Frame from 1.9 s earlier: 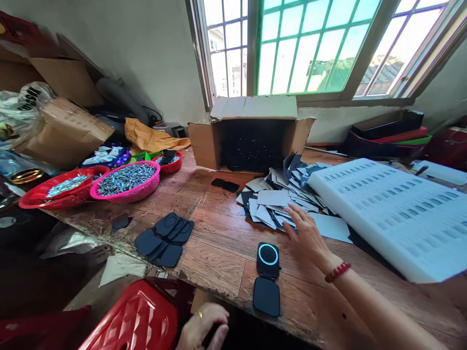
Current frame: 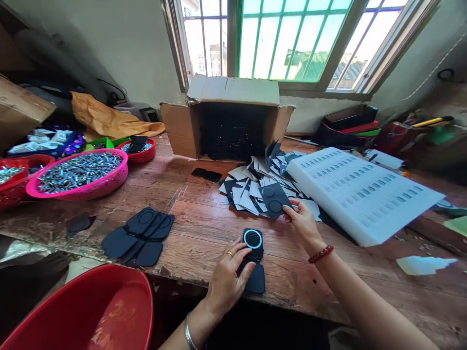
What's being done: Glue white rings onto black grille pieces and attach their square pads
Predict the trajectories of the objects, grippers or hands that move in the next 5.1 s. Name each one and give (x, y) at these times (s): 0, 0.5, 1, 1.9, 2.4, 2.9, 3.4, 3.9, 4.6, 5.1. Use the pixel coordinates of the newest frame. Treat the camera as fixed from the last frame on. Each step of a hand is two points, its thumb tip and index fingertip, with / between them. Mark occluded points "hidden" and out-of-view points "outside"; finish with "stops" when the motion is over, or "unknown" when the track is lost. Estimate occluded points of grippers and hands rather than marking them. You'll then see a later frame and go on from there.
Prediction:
black hinged grille piece: (207, 175) (207, 175) (209, 175) (206, 207) (219, 219) stops
white-backed adhesive pad sheet: (276, 200) (281, 203) (286, 205) (284, 206) (286, 208) (277, 208) (240, 245) (243, 242) (255, 245) (253, 273)
black square pad with embossed circle: hidden hidden hidden hidden hidden hidden hidden hidden (222, 278) (213, 296)
black square pad with embossed circle: hidden hidden hidden hidden hidden hidden hidden hidden (255, 229) (264, 251)
left hand: (250, 263)/(253, 250) (237, 242)/(240, 233) (214, 180)/(212, 172) (208, 205)/(209, 197) (217, 223)/(214, 205) (242, 244)/(239, 234) (244, 249)/(249, 243) (237, 238)/(237, 249) (251, 244)/(247, 241) (252, 258)/(251, 258)

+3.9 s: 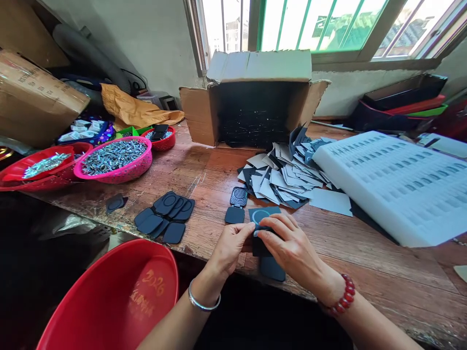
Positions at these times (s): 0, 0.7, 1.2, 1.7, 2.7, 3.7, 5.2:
black hinged grille piece with white ring: (271, 262) (271, 262) (271, 262) (271, 262) (271, 262) (255, 261) (258, 277)
white-backed adhesive pad sheet: (266, 229) (277, 233) (275, 260) (274, 252) (345, 237) stops
black square pad with embossed circle: hidden (244, 262) (236, 277) (227, 274) (239, 276) (217, 268) (216, 271)
black square pad with embossed circle: hidden (275, 215) (286, 237) (300, 264) (277, 261) (279, 249) (277, 263)
left hand: (261, 224)/(259, 236) (275, 232)/(269, 228) (277, 246)/(275, 245) (269, 250)/(271, 244) (293, 262)/(280, 254) (259, 260)/(266, 251) (262, 271)/(271, 263)
right hand: (262, 236)/(256, 238) (272, 250)/(262, 246) (277, 234)/(272, 240) (312, 239)/(305, 241) (313, 272)/(304, 249) (287, 245)/(287, 251) (278, 257)/(291, 267)

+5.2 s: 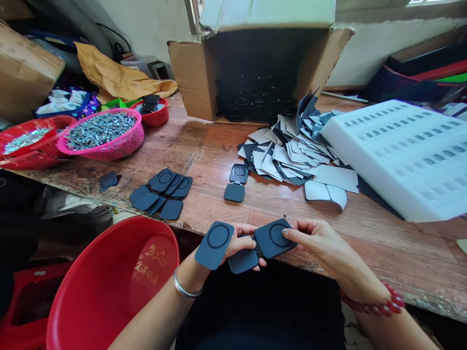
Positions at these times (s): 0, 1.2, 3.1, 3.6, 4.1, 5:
black hinged grille piece with white ring: (257, 250) (255, 248) (160, 267) stops
white-backed adhesive pad sheet: (325, 194) (325, 194) outside outside hidden hidden
black square pad with embossed circle: (215, 245) (216, 253) hidden hidden (215, 248) (221, 228)
black square pad with embossed circle: (276, 238) (270, 237) (161, 259) stops
right hand: (280, 231)/(291, 241) (280, 229)/(291, 243) outside unknown

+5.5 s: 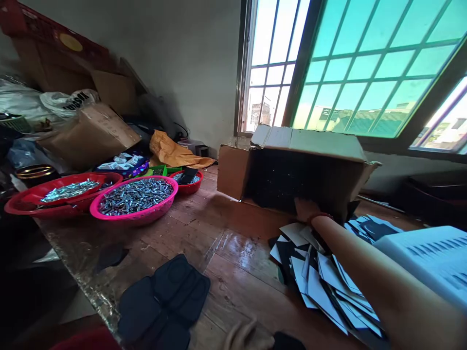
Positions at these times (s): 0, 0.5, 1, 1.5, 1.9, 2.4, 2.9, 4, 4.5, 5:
right hand: (290, 209)/(293, 202) (285, 215)/(280, 208) (262, 241)/(256, 240) (270, 261)/(267, 244) (268, 275)/(264, 266) outside outside outside outside (251, 287)/(246, 276)

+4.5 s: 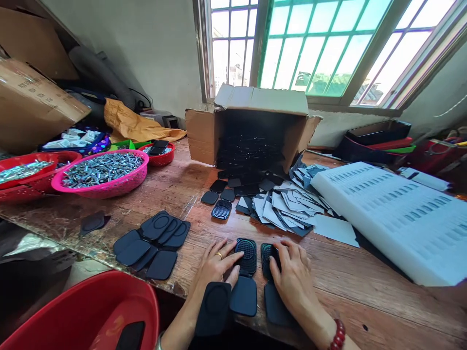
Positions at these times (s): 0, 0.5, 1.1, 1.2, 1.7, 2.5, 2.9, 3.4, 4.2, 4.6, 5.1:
black square pad with embossed circle: (213, 309) (216, 301) (216, 292) (216, 291) (212, 302) (233, 327) (212, 219) (199, 230) outside (254, 303) (231, 193)
black hinged grille piece: (225, 202) (222, 202) (221, 204) (221, 204) (323, 264) (308, 289) (309, 295) stops
black hinged grille piece: (214, 192) (214, 192) (214, 192) (214, 192) (214, 192) (214, 192) (217, 189) (220, 205) (325, 299) (329, 308) (328, 307)
left hand: (232, 265)/(243, 253) (231, 268)/(245, 255) (229, 265)/(242, 254) (229, 266)/(242, 254) (233, 262)/(241, 252) (266, 305)/(276, 271) (226, 205)/(226, 197) (229, 217)/(226, 211) (307, 319)/(303, 284) (281, 271)/(283, 252) (242, 184)/(238, 179)
right hand: (276, 256)/(272, 245) (222, 220)/(218, 215) (218, 218)/(220, 205) (218, 215)/(217, 209) (337, 243)/(338, 250) (293, 295)/(294, 264) (310, 294)/(307, 267) (352, 307)/(338, 285) (335, 293)/(318, 269) (335, 292)/(331, 272) (346, 291)/(339, 281)

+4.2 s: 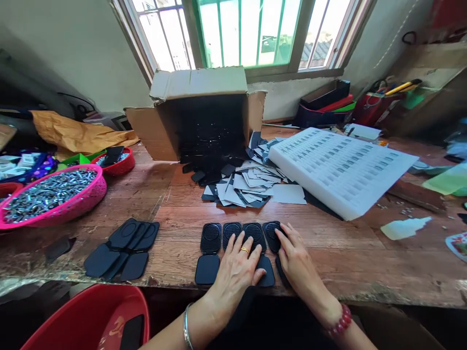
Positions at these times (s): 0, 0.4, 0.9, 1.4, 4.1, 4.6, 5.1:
black square pad with embossed circle: (243, 306) (218, 273) (197, 186) hidden hidden (213, 171) (184, 172)
black hinged grille piece: hidden hidden hidden (273, 246) (303, 262) stops
left hand: (264, 271)/(262, 247) (240, 242)/(241, 227) (205, 174)/(201, 171) unknown
right hand: (284, 246)/(272, 231) (281, 246)/(280, 232) (290, 242)/(287, 236) (289, 241)/(289, 224) (313, 245)/(307, 242) stops

